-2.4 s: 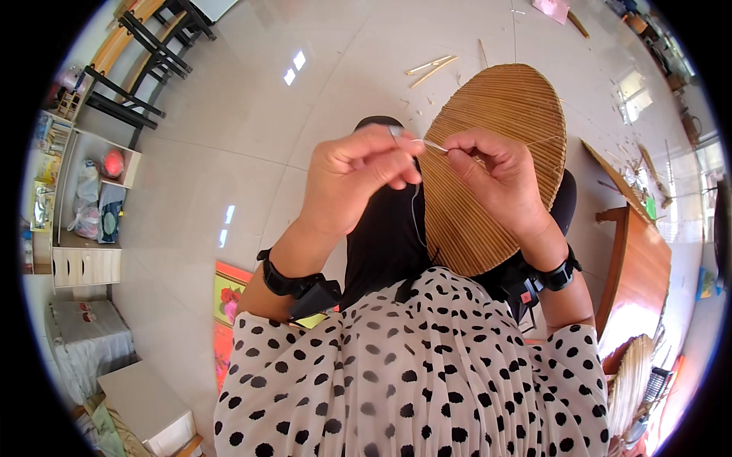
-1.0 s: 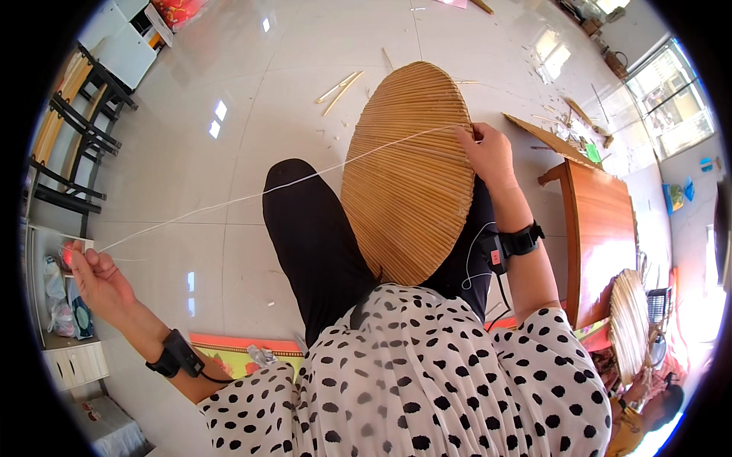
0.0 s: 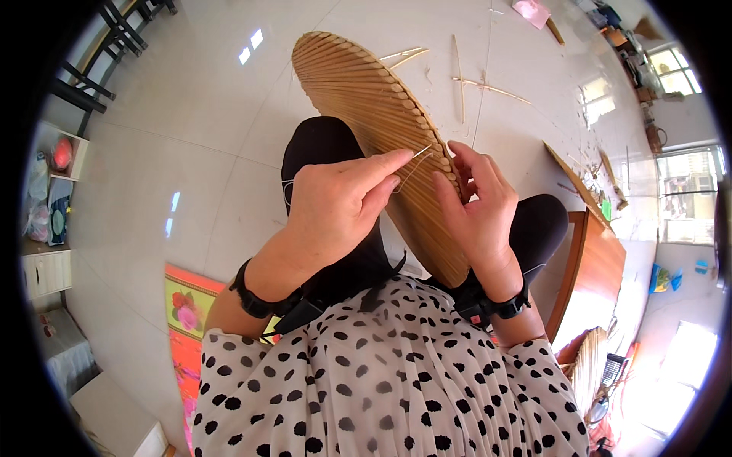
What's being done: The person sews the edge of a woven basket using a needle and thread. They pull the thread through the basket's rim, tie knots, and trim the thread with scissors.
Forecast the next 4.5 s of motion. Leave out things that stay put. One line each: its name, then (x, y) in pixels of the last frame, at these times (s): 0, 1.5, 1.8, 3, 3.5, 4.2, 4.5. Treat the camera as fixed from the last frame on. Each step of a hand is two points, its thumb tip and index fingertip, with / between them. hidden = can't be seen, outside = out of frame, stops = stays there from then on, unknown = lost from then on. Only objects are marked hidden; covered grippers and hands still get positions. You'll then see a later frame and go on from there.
round woven straw basket: (389, 143) (399, 134) (399, 135) (352, 148) (369, 157) stops
needle with white thread: (419, 153) (442, 155) (443, 155) (347, 211) (333, 225) stops
left hand: (388, 179)/(404, 153) (413, 172)/(424, 158) (413, 172)/(426, 157) (327, 226)/(341, 207) (317, 234)/(333, 217) (326, 229)/(338, 215) (329, 227)/(335, 216)
right hand: (442, 176)/(450, 151) (462, 169)/(464, 156) (461, 170)/(465, 156) (391, 240)/(392, 191) (387, 254)/(385, 200) stops

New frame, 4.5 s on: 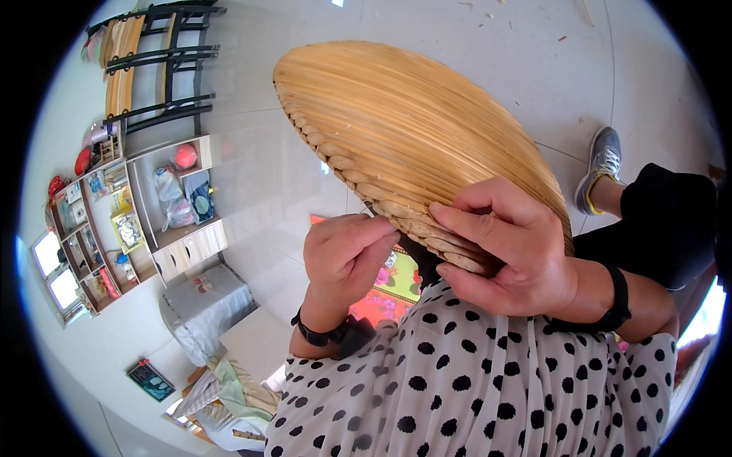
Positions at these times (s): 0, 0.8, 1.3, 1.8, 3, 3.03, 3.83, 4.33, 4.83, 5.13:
round woven straw basket: (414, 145) (411, 152) (399, 153) (397, 153) (395, 154) stops
left hand: (393, 231)/(391, 225) (387, 237)/(394, 226) (394, 238)/(393, 226) (395, 238)/(394, 229) (395, 241)/(392, 228) (395, 240)/(392, 227) (385, 245)/(387, 233) (393, 246)/(392, 235) (384, 249)/(390, 238) (384, 250)/(389, 239)
right hand: (452, 266)/(440, 210) (453, 269)/(438, 218) (456, 269)/(439, 218) (453, 268)/(435, 219) (456, 270)/(435, 221) (456, 269)/(435, 221) (451, 270)/(428, 216) (453, 272)/(431, 217) (448, 272)/(425, 221) (444, 275)/(424, 225)

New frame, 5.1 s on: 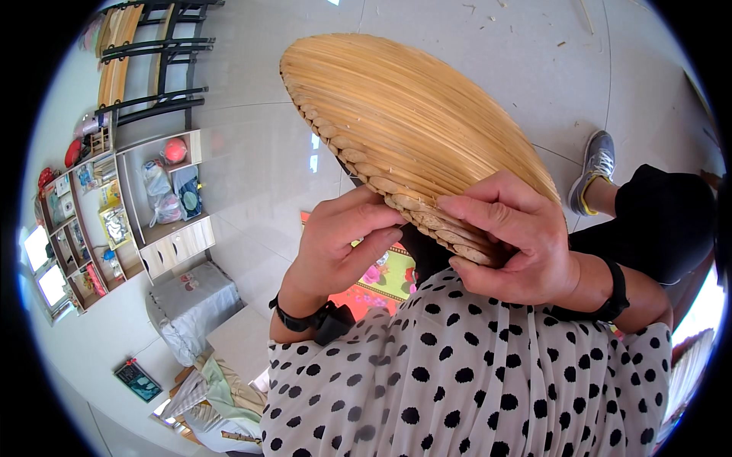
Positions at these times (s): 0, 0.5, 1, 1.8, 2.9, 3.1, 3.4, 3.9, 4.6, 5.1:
round woven straw basket: (413, 137) (423, 139) (437, 136) (443, 136) (432, 139) (434, 138) (430, 141) (429, 139) (450, 135) (440, 143)
needle with white thread: (403, 224) (429, 206) (433, 201) hidden (404, 221) (391, 216) (390, 220) (419, 203) hidden hidden
left hand: (395, 233)/(403, 220) (398, 215)/(414, 186) (414, 202)/(413, 194) (414, 193)/(411, 188) (388, 225)/(402, 204) (369, 223)/(366, 207) (379, 228)/(376, 216) (398, 208)/(408, 189) (414, 208)/(424, 197) (397, 209)/(410, 198)

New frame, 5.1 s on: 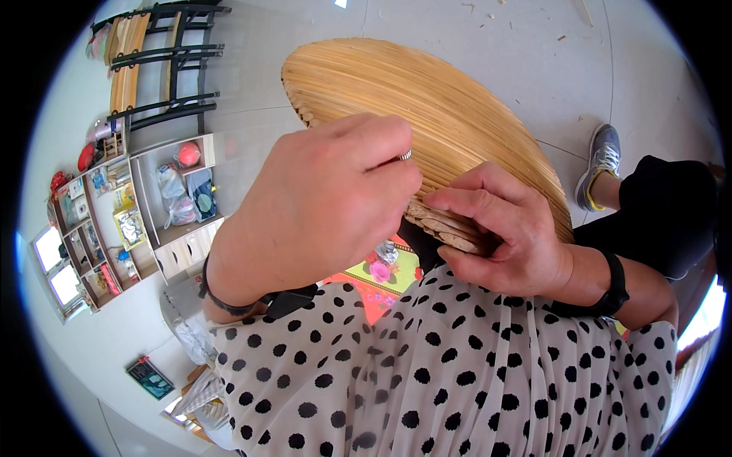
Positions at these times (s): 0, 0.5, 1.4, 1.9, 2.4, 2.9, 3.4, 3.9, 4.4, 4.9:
round woven straw basket: (428, 135) (418, 134) (407, 137) (406, 137) (408, 139) (407, 141) (421, 144) (438, 134) (423, 157) (401, 152)
needle with white thread: hidden (414, 198) (397, 214) (397, 213) (435, 193) (433, 178) (416, 198) (442, 171) (505, 104) (314, 166)
left hand: (388, 197)/(397, 185) (381, 216)/(383, 207) (384, 232)/(386, 219) (383, 226)/(387, 218) (399, 217)/(397, 218) (399, 211)/(379, 206) (399, 196)/(388, 189) (438, 183)/(425, 185) (536, 40)/(513, 90) (271, 3)/outside
right hand: (446, 255)/(434, 201) (449, 249)/(430, 203) (454, 243)/(431, 203) (455, 242)/(432, 203) (454, 241)/(431, 207) (452, 238)/(425, 203) (440, 241)/(415, 203) (446, 239)/(425, 204) (451, 232)/(426, 197) (452, 234)/(426, 197)

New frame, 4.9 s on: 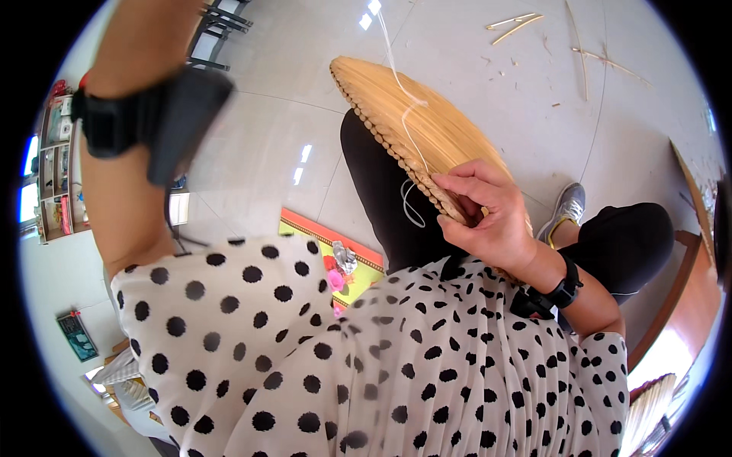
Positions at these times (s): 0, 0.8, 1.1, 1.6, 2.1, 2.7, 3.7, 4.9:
round woven straw basket: (429, 137) (472, 145) (428, 132) (422, 136) (470, 143) (470, 140) (448, 127) (560, 89)
needle with white thread: (405, 97) (424, 176) (481, 102) (485, 103) (449, 163) (457, 159) (422, 93) (584, 57)
left hand: outside (435, 153)/(427, 148) (558, 3)/(542, 8) (595, 25)/(580, 12) (444, 162)/(455, 166) (423, 155)/(421, 150) (404, 52)/(404, 68) (586, 85)/(591, 90)
right hand: (449, 216)/(440, 176) (451, 218)/(444, 181) (450, 218)/(444, 174) (445, 222)/(436, 177) (450, 222)/(443, 181) (451, 219)/(451, 179) (497, 182)/(489, 149) (605, 52)/(610, 65)

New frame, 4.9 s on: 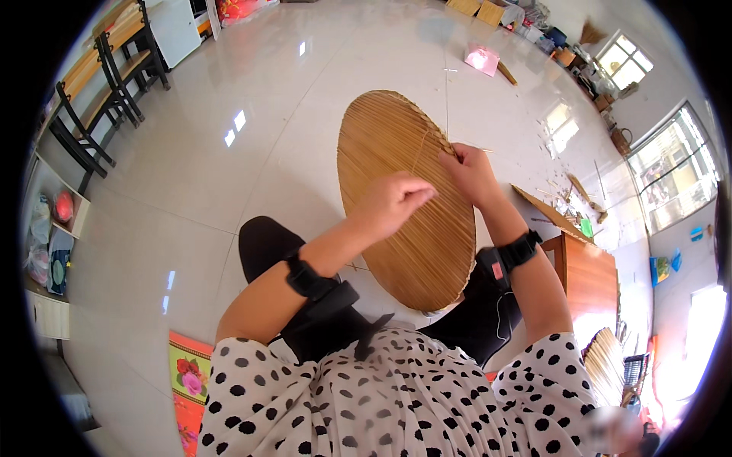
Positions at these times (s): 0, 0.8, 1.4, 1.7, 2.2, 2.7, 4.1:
round woven straw basket: (406, 197) (368, 199) (370, 197) (371, 197) (373, 196) stops
needle with white thread: (426, 171) (423, 205) (426, 207) (431, 212) (439, 219) (418, 186) (435, 219)
left hand: (427, 192)/(431, 194) (417, 213)/(414, 202) (420, 218)/(416, 214) (427, 230)/(421, 225) (443, 237)/(437, 226) (412, 210)/(411, 195) (426, 220)/(420, 209)
right hand: (442, 157)/(446, 165) (441, 236)/(446, 213) (435, 211)/(438, 197) (437, 214)/(439, 199) (438, 214)/(449, 190) (461, 197)/(460, 197) (466, 198)/(464, 205)

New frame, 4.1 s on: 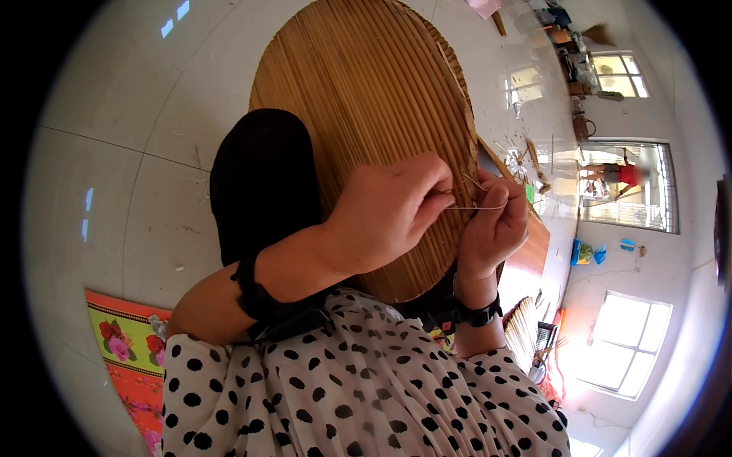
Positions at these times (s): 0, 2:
needle with white thread: (460, 203) (437, 178)
left hand: (444, 198)/(443, 183) (406, 187)/(404, 185)
right hand: (497, 183)/(485, 185) (438, 194)/(455, 172)

